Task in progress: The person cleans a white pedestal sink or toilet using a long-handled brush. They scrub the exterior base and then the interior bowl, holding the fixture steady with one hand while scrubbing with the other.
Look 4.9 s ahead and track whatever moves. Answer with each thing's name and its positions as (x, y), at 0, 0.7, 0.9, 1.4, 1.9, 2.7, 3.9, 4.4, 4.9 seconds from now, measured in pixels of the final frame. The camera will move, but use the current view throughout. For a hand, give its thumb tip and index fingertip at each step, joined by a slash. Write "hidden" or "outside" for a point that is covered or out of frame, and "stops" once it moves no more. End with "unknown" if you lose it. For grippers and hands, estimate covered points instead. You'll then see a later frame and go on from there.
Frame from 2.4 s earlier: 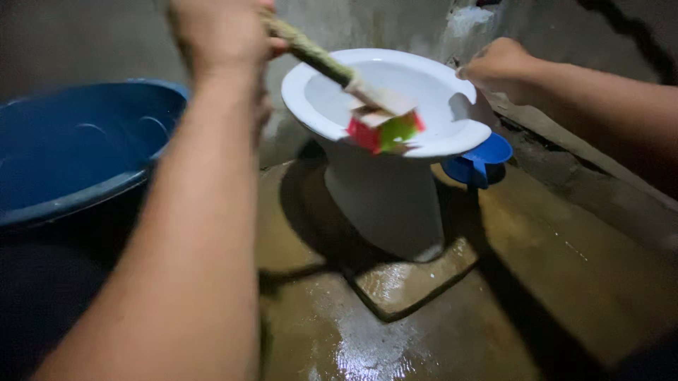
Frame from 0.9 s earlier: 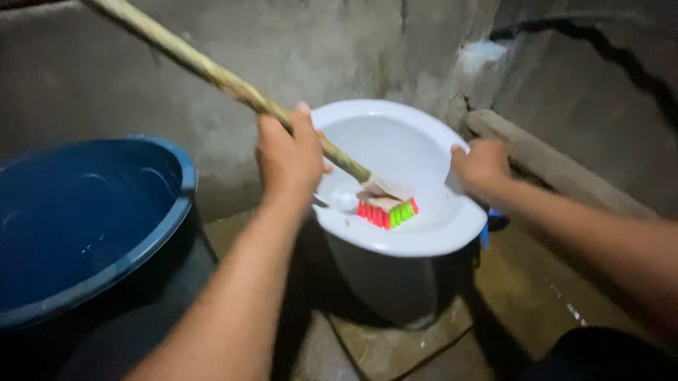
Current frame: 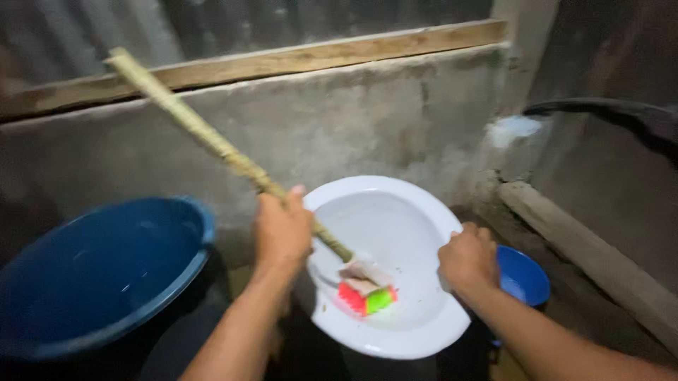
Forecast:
long wooden-handled brush with red and green bristles: (256, 176) (246, 204) (244, 189) (216, 147) (184, 103) (240, 115) (193, 122) (201, 137) (233, 131)
left hand: (299, 189)/(290, 207) (287, 203)/(288, 218) (297, 190)/(288, 201) (265, 166)/(248, 169) (252, 126)/(223, 134) (292, 127)/(274, 137) (264, 131)/(248, 145) (267, 141)/(256, 154) (299, 146)/(268, 143)
right hand: (450, 240)/(462, 232) (438, 217)/(444, 219) (433, 204)/(437, 207) (430, 199)/(446, 172) (423, 167)/(441, 141) (421, 163)/(434, 137) (420, 161)/(433, 135) (414, 169)/(430, 134) (406, 175)/(432, 134)

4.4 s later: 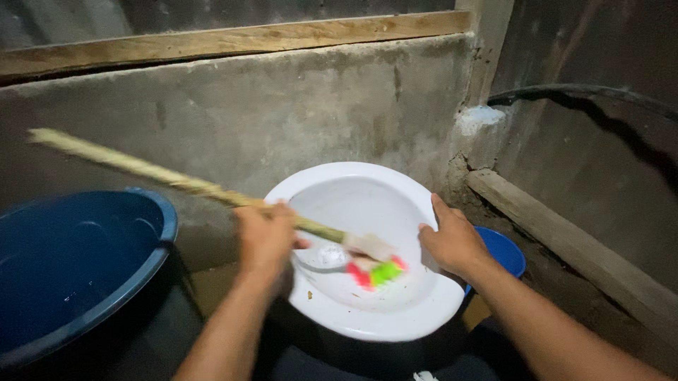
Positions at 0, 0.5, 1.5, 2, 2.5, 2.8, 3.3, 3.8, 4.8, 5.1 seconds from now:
long wooden-handled brush with red and green bristles: (225, 196) (252, 192) (270, 172) (251, 180) (255, 168) (240, 188) (248, 186) (258, 174) (253, 174) (223, 188)
left hand: (282, 201)/(272, 211) (309, 208)/(283, 203) (323, 197)/(298, 191) (309, 201)/(280, 193) (315, 201)/(292, 191) (300, 207)/(277, 196) (309, 211)/(278, 203) (320, 208)/(288, 200) (317, 209)/(282, 202) (293, 208)/(255, 204)

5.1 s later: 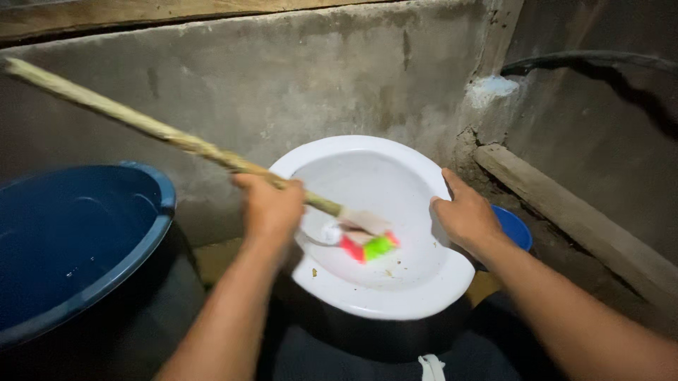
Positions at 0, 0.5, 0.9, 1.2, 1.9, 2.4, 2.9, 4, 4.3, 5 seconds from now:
long wooden-handled brush with red and green bristles: (222, 157) (223, 158) (211, 150) (246, 157) (315, 91) (480, 109) (500, 106) (476, 136) (513, 118) (483, 129)
left hand: (296, 178)/(257, 174) (305, 181)/(254, 178) (295, 175)/(254, 171) (302, 180)/(271, 174) (350, 140)/(334, 108) (311, 159)/(281, 139) (283, 199)/(265, 179) (284, 184)/(267, 184) (285, 182)/(267, 182) (290, 184)/(269, 184)
right hand: (437, 204)/(450, 170) (436, 204)/(452, 169) (436, 203)/(450, 169) (435, 203)/(449, 169) (391, 177)/(404, 143) (432, 146)/(452, 136) (478, 106)/(474, 115) (471, 125)/(461, 143) (506, 108)/(497, 119) (480, 105)/(484, 104)

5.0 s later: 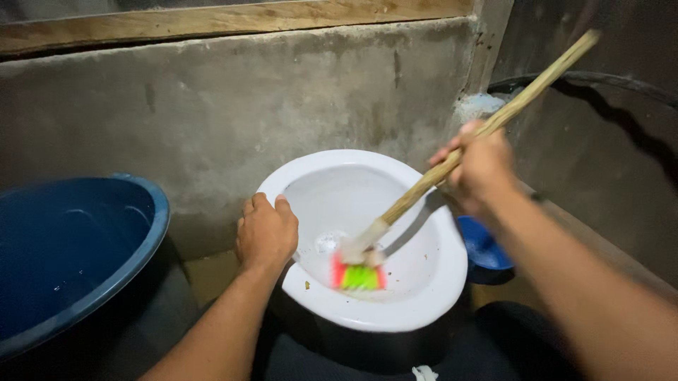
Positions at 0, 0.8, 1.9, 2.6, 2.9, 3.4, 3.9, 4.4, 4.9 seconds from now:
long wooden-handled brush with red and green bristles: (466, 148) (473, 125) (499, 117) (467, 145) (504, 125) (505, 130) (497, 126) stops
right hand: (462, 126)/(466, 125) (467, 107)/(475, 108) (479, 105)/(489, 103) (461, 128)/(470, 129) (492, 105)/(500, 108) (488, 113)/(496, 117) (481, 110)/(491, 110) (489, 116)/(502, 114) (480, 118)/(493, 114)

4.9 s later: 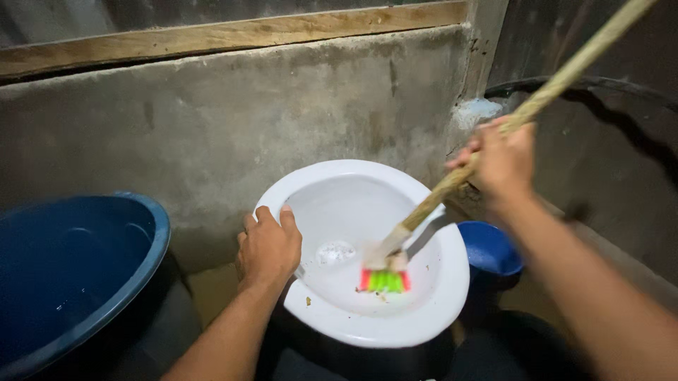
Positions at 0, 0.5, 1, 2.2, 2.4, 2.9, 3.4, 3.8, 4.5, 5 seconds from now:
long wooden-handled brush with red and green bristles: (498, 135) (492, 133) (491, 132) (491, 139) (450, 133) (450, 134) (460, 147) (453, 156) (465, 130) (481, 131)
right hand: (481, 127)/(494, 122) (474, 129)/(484, 125) (474, 125)/(485, 120) (475, 126)/(481, 126) (437, 127)/(445, 124) (436, 126)/(446, 121) (446, 135)/(456, 134) (442, 144)/(451, 141) (451, 120)/(462, 116) (464, 124)/(474, 124)

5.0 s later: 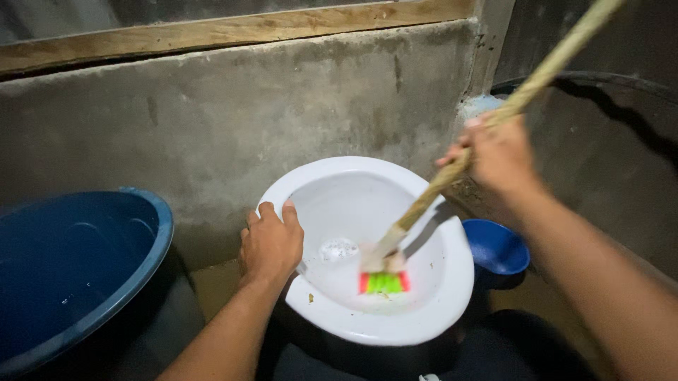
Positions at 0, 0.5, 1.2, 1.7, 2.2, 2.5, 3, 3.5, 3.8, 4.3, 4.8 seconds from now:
long wooden-handled brush with red and green bristles: (487, 129) (478, 129) (447, 156) (432, 163) (437, 162) (447, 140) (435, 165) (433, 194) (431, 201) (455, 179) (472, 172)
right hand: (470, 121)/(481, 121) (453, 125)/(465, 124) (430, 157)/(445, 154) (409, 176)/(416, 173) (408, 179)/(411, 179) (417, 160)/(419, 162) (414, 178)/(413, 173) (407, 205)/(405, 198) (396, 202)/(397, 214) (441, 138)/(448, 169) (482, 110)/(484, 149)

